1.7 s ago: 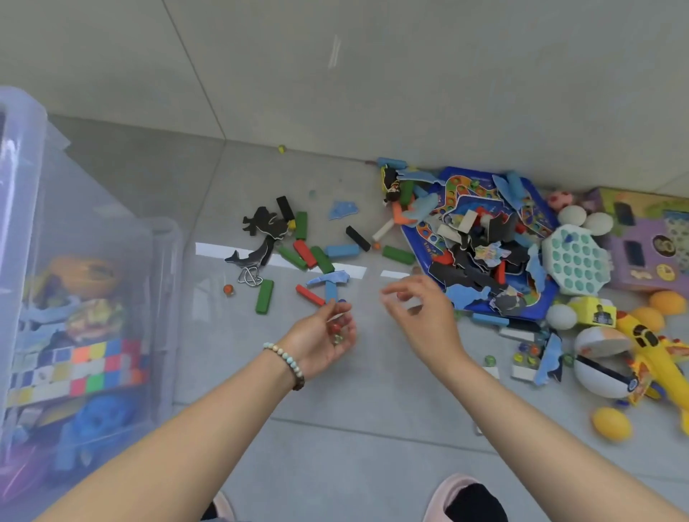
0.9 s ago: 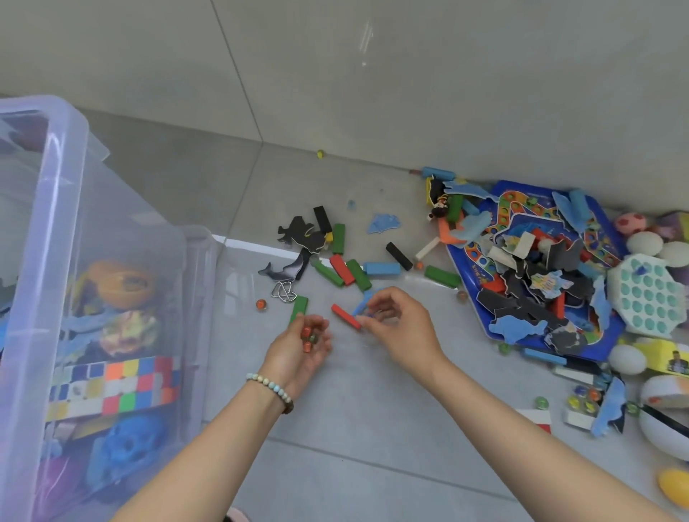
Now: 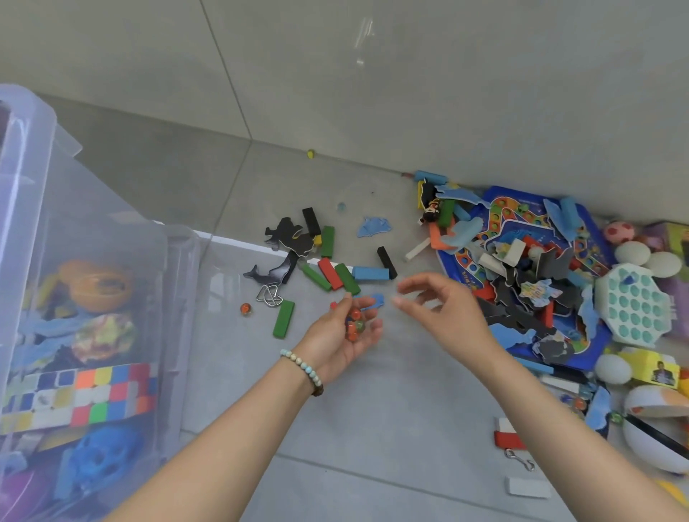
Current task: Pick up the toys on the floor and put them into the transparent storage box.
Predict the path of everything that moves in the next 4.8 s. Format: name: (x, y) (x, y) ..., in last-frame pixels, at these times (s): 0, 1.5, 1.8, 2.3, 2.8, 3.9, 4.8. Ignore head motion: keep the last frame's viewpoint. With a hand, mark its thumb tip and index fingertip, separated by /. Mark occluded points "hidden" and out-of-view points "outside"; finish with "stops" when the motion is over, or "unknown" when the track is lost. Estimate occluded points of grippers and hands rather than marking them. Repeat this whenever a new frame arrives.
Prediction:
handful of marbles: (354, 324) (224, 354) (220, 352) (233, 353) (244, 344) (268, 308) hidden
metal wire puzzle: (269, 295) hidden hidden (298, 287) (292, 294) (270, 293) hidden
green block: (314, 276) (314, 276) (314, 276) hidden hidden (320, 227) hidden
green block: (347, 279) (347, 279) (347, 279) (347, 279) (347, 279) (331, 271) hidden
left hand: (349, 295)/(373, 304) (198, 334)/(219, 339) (199, 330)/(220, 320) (217, 326)/(228, 336) (226, 318)/(248, 312) (255, 270)/(274, 270) outside
right hand: (392, 298)/(397, 287) (255, 308)/(251, 295) (258, 309)/(253, 302) (282, 297)/(287, 279) (280, 299)/(285, 290) (313, 239)/(324, 223) outside/(3, 330)

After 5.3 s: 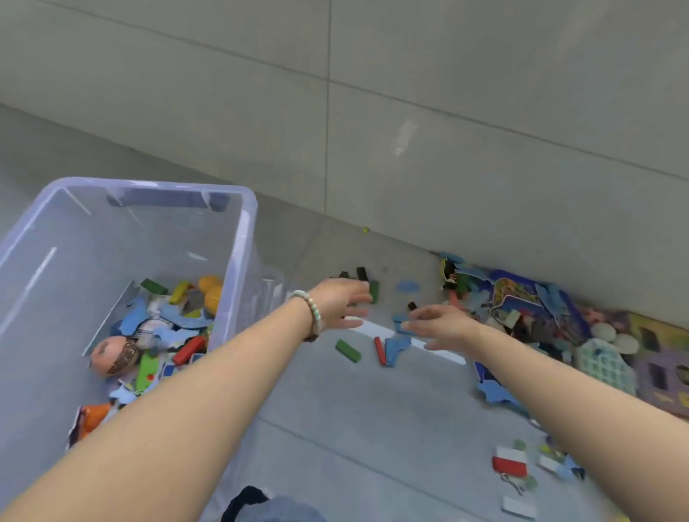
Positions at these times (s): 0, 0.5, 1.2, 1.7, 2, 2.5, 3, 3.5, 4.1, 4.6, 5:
green block: (348, 351) (379, 352) (371, 334) (362, 334) (367, 334) (369, 334) hidden hidden hidden hidden hidden
red block: (380, 351) (386, 351) (381, 339) (370, 334) (377, 334) (378, 333) (389, 331) (396, 322) (386, 286) (95, 312) hidden
small blue dolphin cutout: (399, 346) (393, 349) (378, 358) (376, 344) (378, 355) (384, 344) (394, 343) (400, 338) hidden hidden hidden
blue block: (390, 351) (394, 358) (384, 353) (373, 352) (377, 350) (383, 350) hidden hidden hidden hidden hidden
blue block: (406, 325) (406, 325) (406, 325) (406, 325) (409, 327) (402, 310) (380, 344) (383, 341) hidden hidden hidden
black block: (417, 314) (417, 314) (417, 314) (417, 314) (416, 315) (410, 314) (382, 340) (386, 340) hidden hidden hidden
green block: (447, 335) (447, 335) (447, 335) (447, 335) (447, 335) (447, 335) (444, 334) (392, 336) (381, 313) (109, 341) hidden
white block: (440, 307) (440, 307) (440, 307) (440, 307) (440, 307) (440, 307) (440, 307) (439, 307) (385, 301) (105, 322) hidden
left hand: (369, 286)/(371, 289) (371, 337)/(376, 343) (377, 332)/(377, 335) (373, 334)/(375, 333) (382, 333)/(386, 331) (368, 317)/(386, 328) (380, 315)/(397, 331) (385, 310)/(402, 327) (379, 268)/(399, 291) (110, 310)/(129, 313) (102, 284)/(125, 280)
right hand: (401, 325)/(407, 318) (395, 335)/(389, 338) (399, 339)/(386, 337) (411, 324)/(411, 312) (399, 327)/(405, 306) (394, 313)/(400, 305) (442, 338)/(443, 326) (430, 303)/(430, 299) (397, 284)/(393, 307) (92, 327)/(106, 323) (235, 312)/(233, 297)

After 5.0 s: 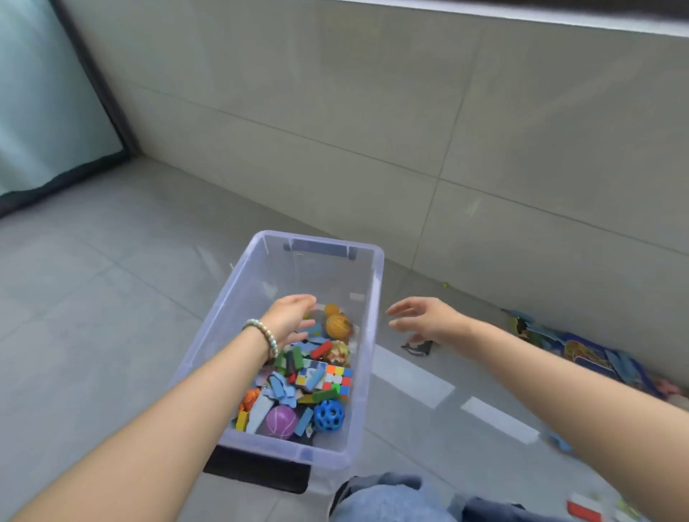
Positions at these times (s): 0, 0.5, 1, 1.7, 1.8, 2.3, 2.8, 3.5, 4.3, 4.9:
green block: (456, 337) (456, 337) (455, 334) (453, 351) (453, 351) (453, 351) (453, 351) (440, 356) (425, 362) (415, 363)
black block: (448, 323) (448, 323) (445, 324) (449, 324) (449, 324) (449, 324) (449, 324) (449, 324) (449, 324) (459, 332)
black fish cutout: (434, 328) (434, 328) (436, 335) (444, 336) (444, 336) (444, 336) (444, 336) (444, 336) (435, 335) (422, 347)
left hand: (315, 298)/(317, 298) (439, 317)/(430, 325) (435, 323)/(420, 323) (461, 427)/(441, 393) (435, 503)/(436, 453) (437, 427)/(435, 435) (426, 368)/(440, 373) (408, 337)/(423, 338) (414, 331)/(432, 333) (412, 336)/(425, 336)
right hand: (391, 325)/(387, 316) (476, 332)/(484, 325) (442, 334)/(449, 330) (454, 411)/(452, 394) (457, 467)/(447, 431) (461, 448)/(458, 445) (462, 369)/(465, 365) (440, 337)/(453, 332) (433, 334)/(440, 327) (451, 335)/(451, 330)

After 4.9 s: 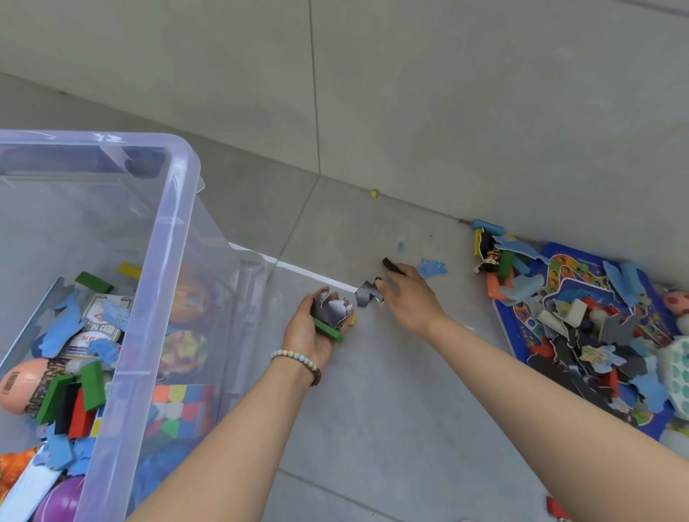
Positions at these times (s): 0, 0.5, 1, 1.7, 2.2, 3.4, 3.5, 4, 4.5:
green block: (327, 329) (327, 337) (315, 344) (304, 357) (310, 357) hidden hidden hidden hidden
black block: (393, 267) hidden hidden (273, 322) (284, 319) hidden hidden hidden hidden
black fish cutout: (331, 310) (329, 312) (314, 319) (292, 333) (302, 331) hidden hidden hidden hidden
left hand: (316, 293)/(335, 292) (307, 292)/(330, 292) (290, 296)/(313, 297) (261, 323)/(283, 317) (279, 314)/(296, 312) outside outside (381, 235)/(377, 228) (390, 260)/(388, 269)
right hand: (379, 278)/(382, 267) (369, 300)/(376, 273) (368, 305)/(382, 298) (313, 339)/(338, 309) (330, 342)/(344, 298) outside outside/(18, 268) (441, 262)/(460, 228) (425, 279)/(436, 269)

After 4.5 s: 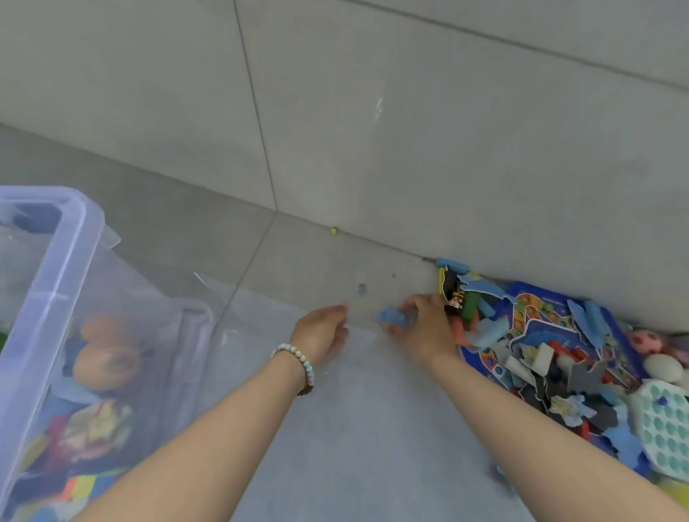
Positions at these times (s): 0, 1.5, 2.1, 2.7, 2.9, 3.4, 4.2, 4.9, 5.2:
blue fish cutout: (392, 316) (300, 300) outside hidden hidden hidden hidden hidden hidden
yellow marble: (334, 230) hidden (46, 280) hidden hidden hidden hidden hidden hidden
bunch of cutouts with orange piece and green block: (467, 312) (467, 312) (467, 312) (467, 312) (467, 312) (467, 312) (465, 312) (216, 259) outside
left hand: (348, 305)/(346, 314) (289, 279)/(312, 279) outside outside outside (445, 287)/(418, 299) (469, 301)/(468, 305) (73, 274)/(94, 246) outside
right hand: (387, 323)/(399, 311) (304, 274)/(308, 260) (58, 215)/(59, 234) outside (422, 490)/(389, 347) (545, 319)/(540, 306) (477, 296)/(483, 293) (144, 255)/(147, 230) outside

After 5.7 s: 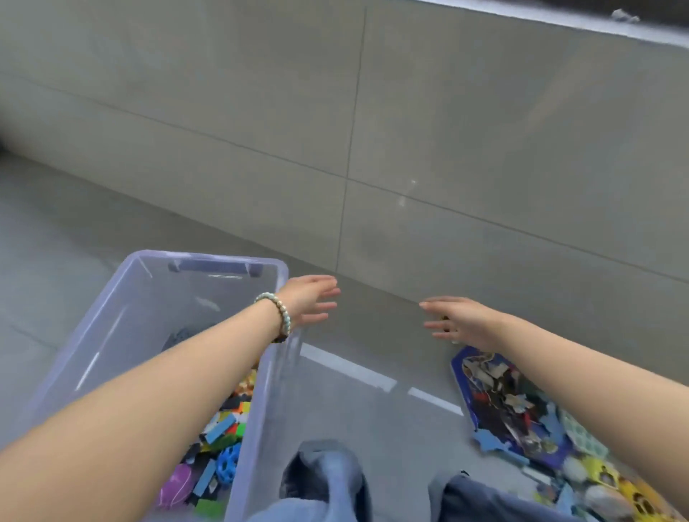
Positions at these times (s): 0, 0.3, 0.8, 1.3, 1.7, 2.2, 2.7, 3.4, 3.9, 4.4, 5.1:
bunch of shark cutouts and yellow blocks: (454, 326) (454, 326) (450, 325) (444, 327) (439, 330) (431, 319) (290, 262) (202, 431) hidden hidden hidden
blue block: (445, 308) (445, 308) (445, 308) (445, 308) (445, 308) (445, 308) (445, 308) (445, 308) (445, 308) (445, 308) (431, 323)
left hand: (336, 281)/(338, 279) (423, 301)/(418, 306) (430, 310)/(429, 324) (428, 309)/(428, 319) (431, 314)/(432, 322) (440, 315)/(440, 320) (297, 255)/(311, 260) (284, 282)/(284, 276) (418, 299)/(410, 295) (429, 320)/(428, 305) (418, 331)/(415, 326)
right hand: (419, 306)/(419, 302) (479, 314)/(478, 317) (465, 325)/(456, 334) (453, 316)/(453, 321) (455, 314)/(449, 318) (440, 308)/(430, 311) (298, 246)/(285, 245) (363, 300)/(358, 288) (472, 301)/(477, 298) (474, 333)/(482, 327) (461, 321)/(463, 322)

